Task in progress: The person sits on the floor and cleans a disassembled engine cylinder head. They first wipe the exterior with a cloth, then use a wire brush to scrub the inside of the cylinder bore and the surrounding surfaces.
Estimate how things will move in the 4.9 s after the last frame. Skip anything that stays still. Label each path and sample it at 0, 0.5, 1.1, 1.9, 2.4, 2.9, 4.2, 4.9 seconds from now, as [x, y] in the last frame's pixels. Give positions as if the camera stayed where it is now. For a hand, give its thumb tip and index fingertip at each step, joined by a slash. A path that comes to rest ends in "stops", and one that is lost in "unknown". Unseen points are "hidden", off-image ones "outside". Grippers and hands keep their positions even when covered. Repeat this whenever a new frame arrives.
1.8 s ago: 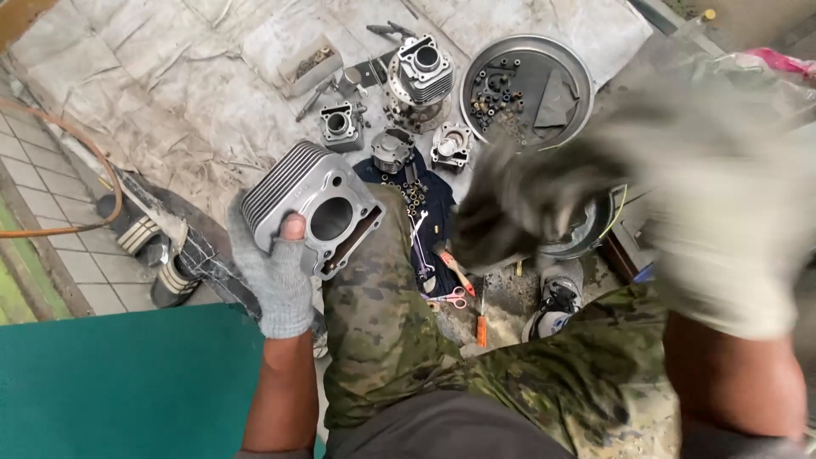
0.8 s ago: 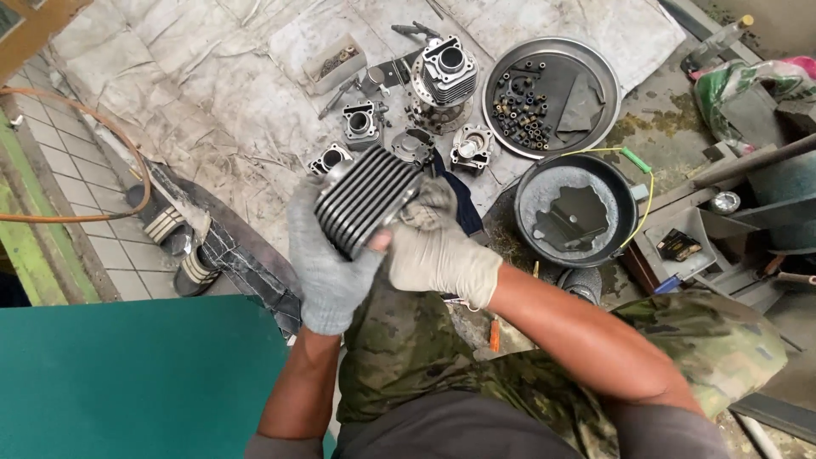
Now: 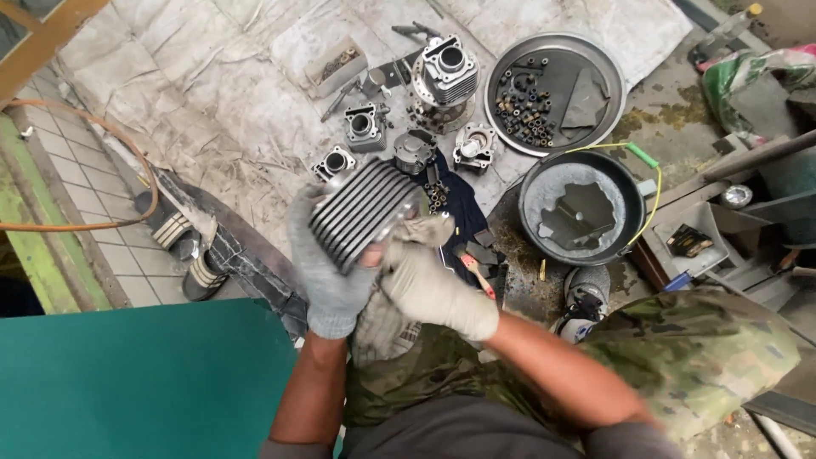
large finned aluminium engine cylinder: [363, 213] [372, 216] [360, 209] [389, 232] [391, 250] [382, 270] [426, 251] [270, 162]
checked cloth rag: [398, 283] [409, 309] [445, 243] [442, 329] [417, 366] [434, 383] [570, 369] [439, 244]
left hand: [383, 247]/[319, 193] [389, 259]/[320, 193] [370, 243]/[312, 196] [403, 254]/[333, 207] [366, 271]/[339, 216] [333, 246]/[364, 222] [331, 250]/[346, 253] [232, 200]/[283, 134]
right hand: [418, 298]/[413, 302] [391, 269]/[372, 251] [403, 269]/[401, 277] [374, 302]/[362, 284] [363, 304]/[355, 280] [371, 323]/[365, 277] [420, 293]/[413, 260] [434, 268]/[429, 270]

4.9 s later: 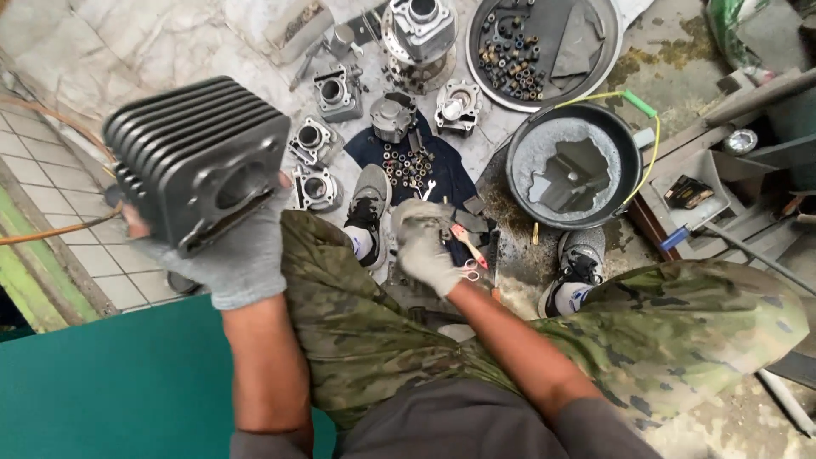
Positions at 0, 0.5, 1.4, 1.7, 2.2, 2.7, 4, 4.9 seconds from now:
large finned aluminium engine cylinder: [201, 163] [220, 194] [327, 164] [373, 227] [376, 238] [347, 228] [322, 235] [328, 244]
orange brush handle: [495, 295] [495, 295] [495, 295] [495, 295] [495, 295] [495, 295] [497, 312] hidden
small dark sandpaper piece: [473, 205] [471, 202] [428, 111] [422, 162] [407, 153] [466, 128] [471, 227] hidden
left hand: [155, 217]/[216, 126] [204, 204]/[258, 160] [245, 187]/[294, 149] [289, 252]/[375, 220] [342, 323]/[356, 313] [388, 296]/[332, 182] [314, 227]/[236, 186] [296, 239]/[294, 211]
right hand: [421, 244]/[417, 246] [466, 224]/[468, 213] [436, 104]/[437, 112] [446, 165]/[432, 169] [399, 159]/[400, 156] [478, 113]/[471, 109] [487, 282]/[505, 287] [510, 262]/[514, 267]

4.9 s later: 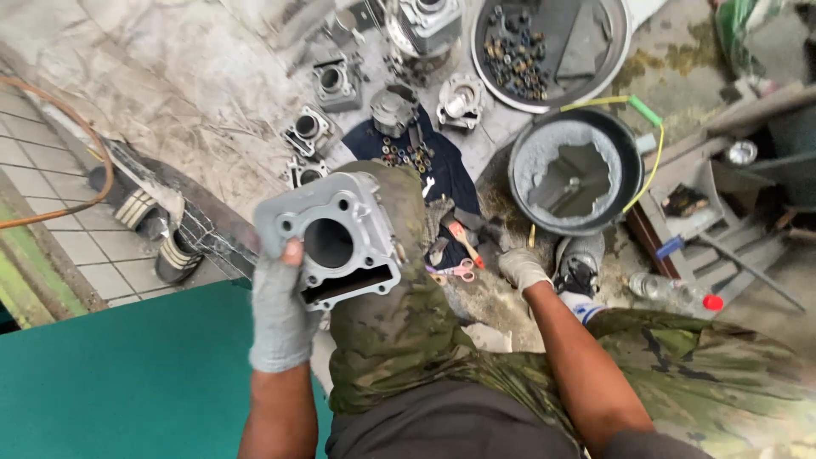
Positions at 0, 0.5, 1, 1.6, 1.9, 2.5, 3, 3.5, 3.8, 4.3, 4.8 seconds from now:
large finned aluminium engine cylinder: [329, 240] [330, 231] [297, 235] [396, 215] [406, 228] [402, 222] [399, 215] [401, 225] stops
wire brush head: [490, 240] [487, 213] [490, 181] [486, 168] [487, 165] [479, 184] [467, 191] [444, 128] [420, 167] [299, 181] [328, 191]
orange brush handle: hidden hidden hidden hidden hidden hidden hidden hidden [486, 312] [455, 453] [465, 429]
left hand: [299, 237]/[296, 206] [305, 224]/[293, 195] [295, 221]/[265, 197] [399, 204]/[371, 204] [402, 220]/[386, 216] [401, 211]/[386, 214] [437, 206]/[437, 224] [452, 161]/[481, 136] [472, 183]/[469, 165] [362, 184]/[362, 166] [383, 209]/[395, 198]
right hand: [504, 258]/[508, 264] [506, 253]/[511, 260] [476, 204]/[481, 204] [474, 185]/[479, 182] [480, 184]/[486, 175] [465, 203]/[466, 207] [457, 184]/[465, 184] [493, 142]/[505, 141] [494, 165]/[504, 169] [430, 297]/[415, 304] [447, 407]/[434, 370]

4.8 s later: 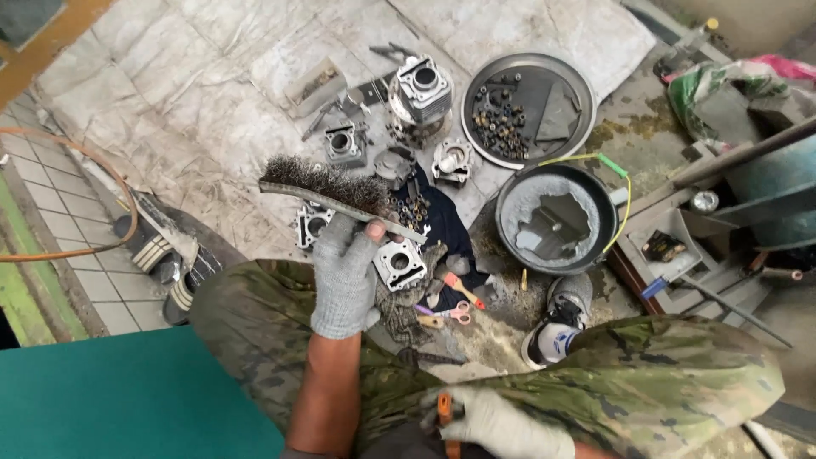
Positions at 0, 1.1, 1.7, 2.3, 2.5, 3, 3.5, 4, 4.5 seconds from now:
wire brush head: [334, 195] [388, 263] [401, 267] [413, 283] [418, 288] [451, 313] [443, 226] [451, 208] [463, 210]
orange brush handle: [447, 421] [489, 290] [493, 292] [496, 295] [497, 295] [489, 297] [481, 299] [489, 287] [491, 280]
left hand: [377, 222]/[388, 218] [440, 286]/[437, 266] [447, 295]/[435, 274] [460, 301]/[449, 277] [467, 304]/[456, 278] [462, 297]/[463, 282] [467, 275]/[464, 270] [473, 261]/[474, 261] [479, 261]/[476, 253]
right hand: [439, 433]/[426, 396] [482, 302]/[481, 287] [469, 303]/[483, 283] [466, 302]/[485, 288] [466, 301]/[485, 291] [503, 272]/[486, 290] [449, 311]/[463, 300] [457, 297]/[474, 288] [458, 290]/[477, 281]

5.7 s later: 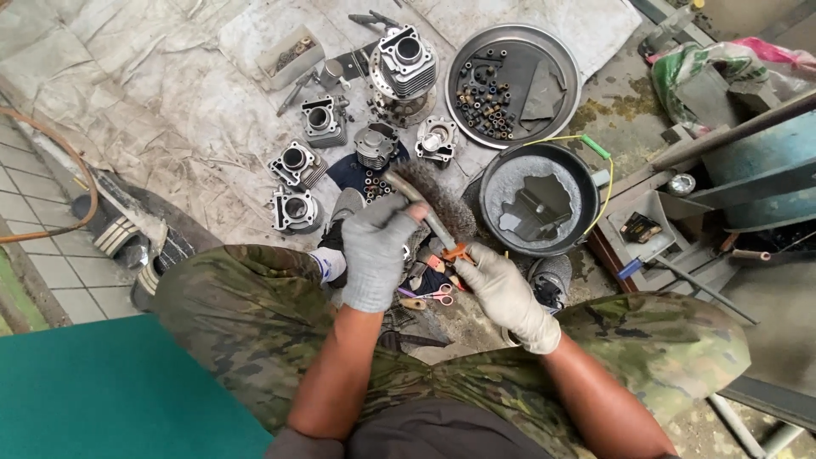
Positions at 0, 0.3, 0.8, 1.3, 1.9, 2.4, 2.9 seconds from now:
large finned aluminium engine cylinder: [382, 236] [382, 236] [382, 236] [380, 241] [379, 239] [394, 229] [366, 205]
wire brush head: [428, 201] [459, 211] [468, 215] [424, 230] [416, 225] [444, 190] [640, 188]
orange brush handle: [456, 254] [445, 253] [430, 251] [419, 250] [409, 236] [419, 197] [466, 188]
left hand: [430, 206]/[424, 203] [458, 215]/[455, 214] [466, 241]/[464, 235] [381, 259]/[364, 262] [383, 252]/[369, 267] [391, 243]/[379, 244] [345, 180]/[326, 205]
right hand: [452, 263]/[449, 259] [454, 238]/[476, 234] [471, 222]/[479, 230] [424, 233]/[429, 238] [417, 243]/[424, 242] [441, 199]/[447, 204] [697, 198]/[667, 213]

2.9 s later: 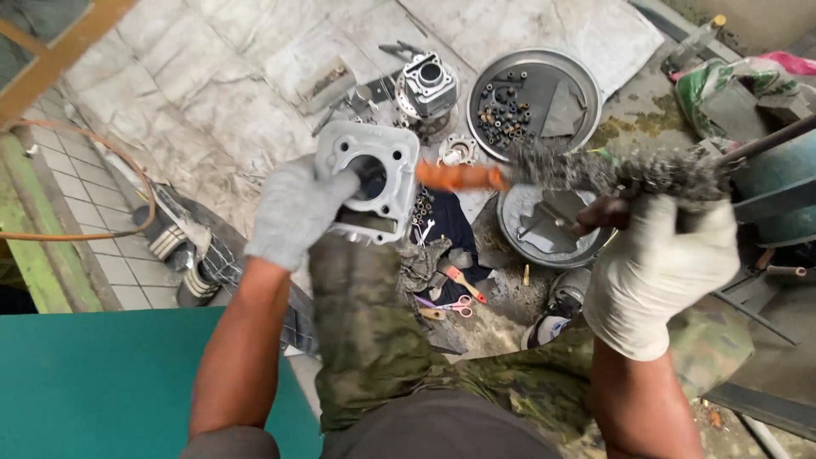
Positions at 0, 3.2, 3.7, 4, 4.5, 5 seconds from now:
large finned aluminium engine cylinder: [366, 181] [402, 222] [400, 224] [401, 224] [379, 225] [356, 234]
wire brush head: [612, 172] [529, 222] [518, 225] [535, 233] [524, 222] [485, 293]
orange brush handle: [459, 176] [446, 195] [439, 201] [444, 202] [500, 302] [476, 365]
left hand: [358, 174]/[342, 198] [395, 225]/[365, 222] [394, 225]/[362, 230] [396, 226]/[360, 227] [376, 227]/[351, 233] [361, 225]/[335, 217]
right hand: [663, 179]/[637, 193] [592, 232]/[551, 245] [596, 234]/[519, 221] [579, 219]/[537, 236] [532, 187]/[528, 197] [494, 271]/[482, 283]

